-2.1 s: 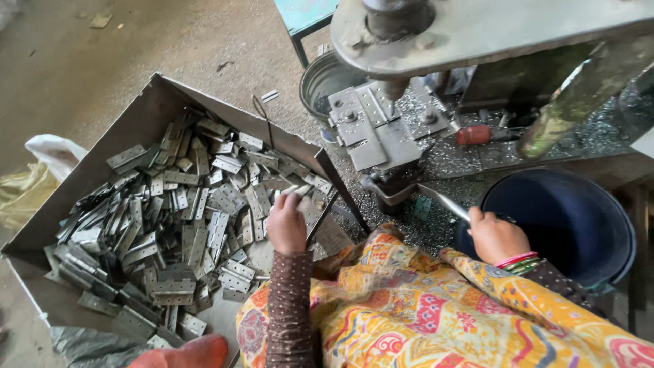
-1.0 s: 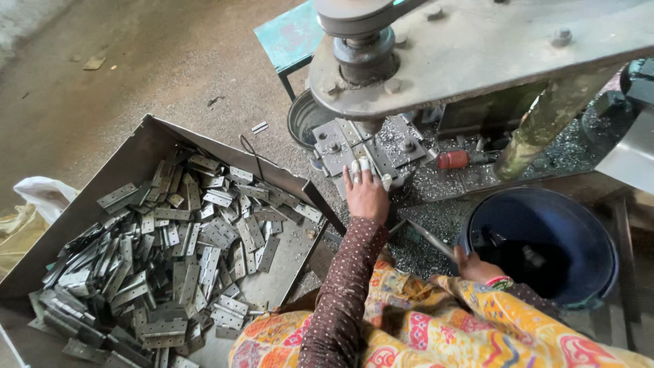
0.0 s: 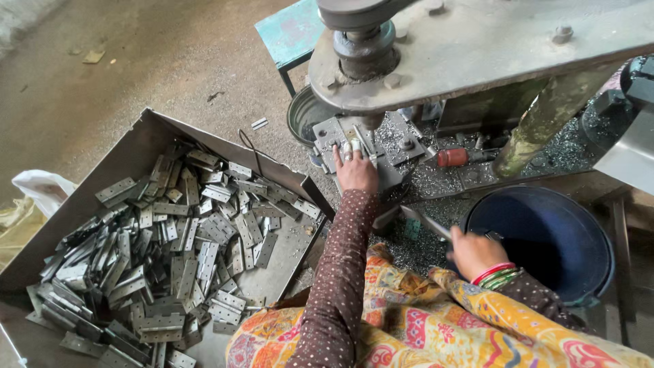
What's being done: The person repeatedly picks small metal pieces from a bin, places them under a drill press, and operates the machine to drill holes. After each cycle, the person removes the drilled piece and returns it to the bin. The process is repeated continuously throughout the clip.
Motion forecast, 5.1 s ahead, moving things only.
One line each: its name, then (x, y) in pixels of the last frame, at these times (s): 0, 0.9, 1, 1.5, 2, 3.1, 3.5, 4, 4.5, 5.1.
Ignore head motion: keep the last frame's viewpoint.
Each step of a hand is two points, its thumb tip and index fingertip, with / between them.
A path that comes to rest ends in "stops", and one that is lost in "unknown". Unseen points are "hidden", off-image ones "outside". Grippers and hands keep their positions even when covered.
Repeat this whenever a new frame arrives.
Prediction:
steel hinge: (358, 142) (354, 130) (356, 127) (405, 184) (369, 165) (378, 156) (373, 145) (373, 146) (369, 136) (359, 126)
left hand: (368, 168)/(366, 169) (367, 153)/(366, 159) (370, 160)/(365, 166) (392, 185)/(388, 181) (356, 182)/(349, 168) (381, 178)/(378, 179) (378, 169)/(374, 165) (379, 172)/(374, 169) (374, 162)/(371, 163) (376, 156)/(373, 160)
right hand: (453, 252)/(459, 233) (452, 259)/(458, 237) (450, 248)/(461, 232) (449, 238)/(460, 228) (447, 240)/(460, 232) (453, 256)/(465, 238) (459, 267)/(468, 246) (456, 265)/(460, 238) stops

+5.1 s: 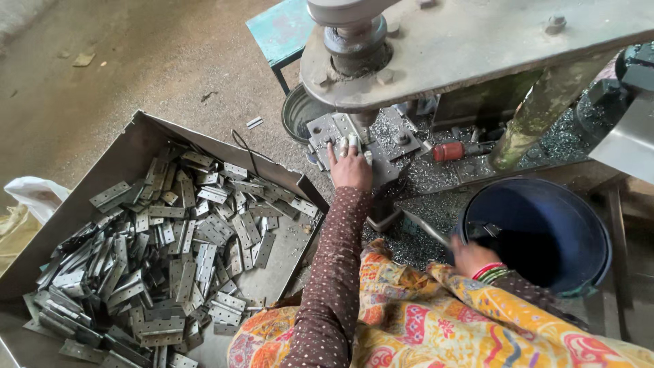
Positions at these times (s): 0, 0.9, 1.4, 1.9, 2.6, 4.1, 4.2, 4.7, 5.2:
metal drill press lever: (430, 230) (438, 217) (435, 217) (425, 219) (428, 223) (428, 235) (428, 226) (430, 240) (426, 217)
steel hinge: (265, 249) (281, 241) (279, 248) (284, 216) (365, 158) (352, 141) (353, 133) (351, 138) (374, 170)
left hand: (365, 158)/(362, 162) (293, 254)/(287, 249) (270, 249)/(260, 241) (282, 232)/(288, 219) (371, 182)/(368, 176) (362, 162)/(359, 158) (364, 170)/(363, 174) (362, 162)/(361, 165) (376, 201)/(378, 184)
right hand: (445, 263)/(453, 234) (453, 245)/(468, 233) (449, 244)/(463, 232) (441, 244)/(453, 234) (446, 246)/(455, 236) (450, 268)/(448, 237) (451, 259)/(452, 240) (444, 267)/(450, 239) (438, 236)/(450, 225)

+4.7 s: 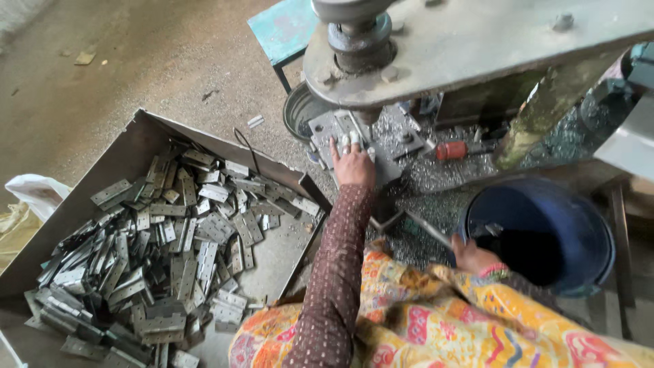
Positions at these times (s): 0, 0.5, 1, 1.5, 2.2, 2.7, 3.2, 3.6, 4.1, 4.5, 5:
metal drill press lever: (432, 231) (429, 208) (428, 206) (430, 209) (430, 210) (430, 226) (429, 215) (432, 209) (432, 218) (429, 217) (438, 208)
steel hinge: (353, 129) (375, 161) (363, 137) (349, 149) (372, 154) (368, 149) (361, 135) (358, 132) (355, 126) (351, 120) (351, 122)
steel hinge: (248, 227) (248, 227) (248, 227) (248, 227) (248, 227) (248, 227) (248, 227) (248, 227) (248, 227) (246, 220) (243, 213)
left hand: (364, 153)/(363, 157) (377, 193)/(380, 175) (370, 154)/(365, 144) (352, 170)/(334, 156) (378, 175)/(372, 175) (378, 168)/(373, 177) (377, 160)/(367, 163) (368, 161)/(363, 165) (369, 161)/(365, 162) (374, 159)/(366, 163) (272, 228)/(254, 216)
right hand: (446, 258)/(452, 230) (440, 227)/(453, 216) (442, 229)/(453, 219) (440, 230)/(455, 221) (443, 232)/(454, 220) (453, 252)/(452, 230) (449, 246)/(459, 229) (450, 241)/(462, 227) (453, 253)/(459, 223) (445, 260)/(456, 236) (455, 238)/(471, 225)

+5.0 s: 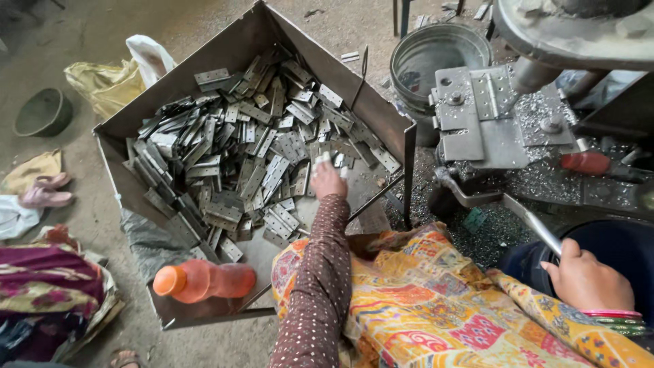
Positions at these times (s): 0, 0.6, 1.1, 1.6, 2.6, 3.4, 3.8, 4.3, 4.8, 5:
metal drill press lever: (538, 225) (539, 227) (526, 224) (527, 227) (520, 232) (526, 228) (516, 240) (518, 232) stops
steel hinge: (493, 93) (493, 93) (493, 93) (493, 93) (496, 80) (489, 82) (492, 83) hidden hidden hidden
steel hinge: (319, 153) (323, 145) (351, 173) (509, 148) (506, 124) (497, 123) (502, 124) (497, 98) (495, 99) (493, 103)
left hand: (338, 178)/(325, 160) (320, 162)/(318, 157) (336, 192)/(332, 179) (456, 182)/(443, 162) (488, 152)/(481, 144) (484, 155)/(478, 146) (488, 157)/(483, 149) (481, 143)/(473, 134) (483, 145)/(475, 144) (482, 145)/(474, 144)
right hand: (545, 264)/(573, 259) (547, 266)/(575, 259) (536, 264)/(559, 254) (533, 265)/(557, 253) (516, 275)/(547, 249) (531, 272)/(556, 255) (523, 281)/(542, 262) (529, 276)/(546, 255) (510, 277)/(541, 251) (526, 280)/(549, 258)

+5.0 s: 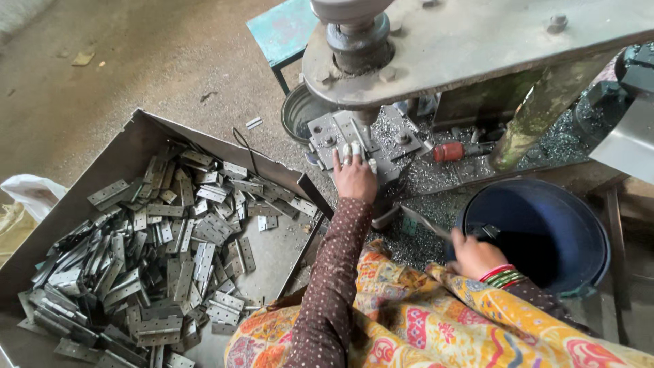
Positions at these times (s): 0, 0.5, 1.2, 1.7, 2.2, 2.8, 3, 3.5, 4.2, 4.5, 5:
steel hinge: (357, 136) (354, 133) (381, 178) (346, 160) (369, 158) (367, 150) (362, 139) (356, 134) (351, 127) stops
steel hinge: (241, 256) (241, 256) (241, 256) (241, 256) (241, 256) (241, 256) (241, 256) (241, 256) (241, 256) (241, 256) (250, 244)
left hand: (369, 167)/(365, 168) (366, 158)/(363, 163) (370, 179)/(370, 172) (341, 180)/(333, 162) (383, 181)/(370, 173) (380, 171)/(368, 168) (379, 165)/(368, 167) (370, 164)/(367, 163) (365, 154)/(364, 146) (354, 178)/(352, 166) (269, 252)/(261, 244)
right hand: (448, 264)/(457, 238) (448, 265)/(458, 242) (440, 235)/(454, 225) (440, 236)/(454, 227) (442, 241)/(456, 232) (449, 261)/(457, 238) (444, 255)/(456, 231) (451, 250)/(461, 230) (447, 268)/(457, 238) (449, 265)/(466, 243) (452, 253)/(470, 239)

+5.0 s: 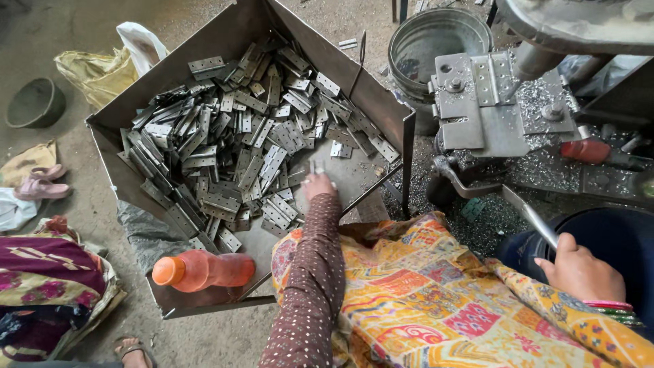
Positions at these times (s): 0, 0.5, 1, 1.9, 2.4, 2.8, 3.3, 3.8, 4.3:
metal drill press lever: (534, 219) (539, 215) (533, 212) (536, 209) (525, 225) (535, 209) (530, 217) (522, 227) (521, 221)
steel hinge: (494, 79) (494, 79) (494, 79) (494, 79) (500, 70) (498, 68) (493, 56) hidden hidden
steel hinge: (315, 170) (341, 178) (341, 189) (516, 127) (513, 116) (511, 114) (506, 103) (503, 107) (505, 81)
left hand: (327, 184)/(321, 174) (331, 173)/(328, 159) (334, 187)/(333, 171) (497, 169)/(490, 147) (495, 149)/(489, 143) (493, 148)/(486, 148) (494, 142)/(484, 136) (489, 136)/(482, 134) (487, 127)/(479, 126)
right hand: (538, 260)/(569, 254) (541, 256)/(570, 249) (537, 253)/(564, 244) (539, 252)/(567, 238) (519, 268)/(558, 247) (536, 255)/(561, 238) (532, 259)/(556, 243) (527, 270)/(552, 248) (514, 270)/(549, 242)

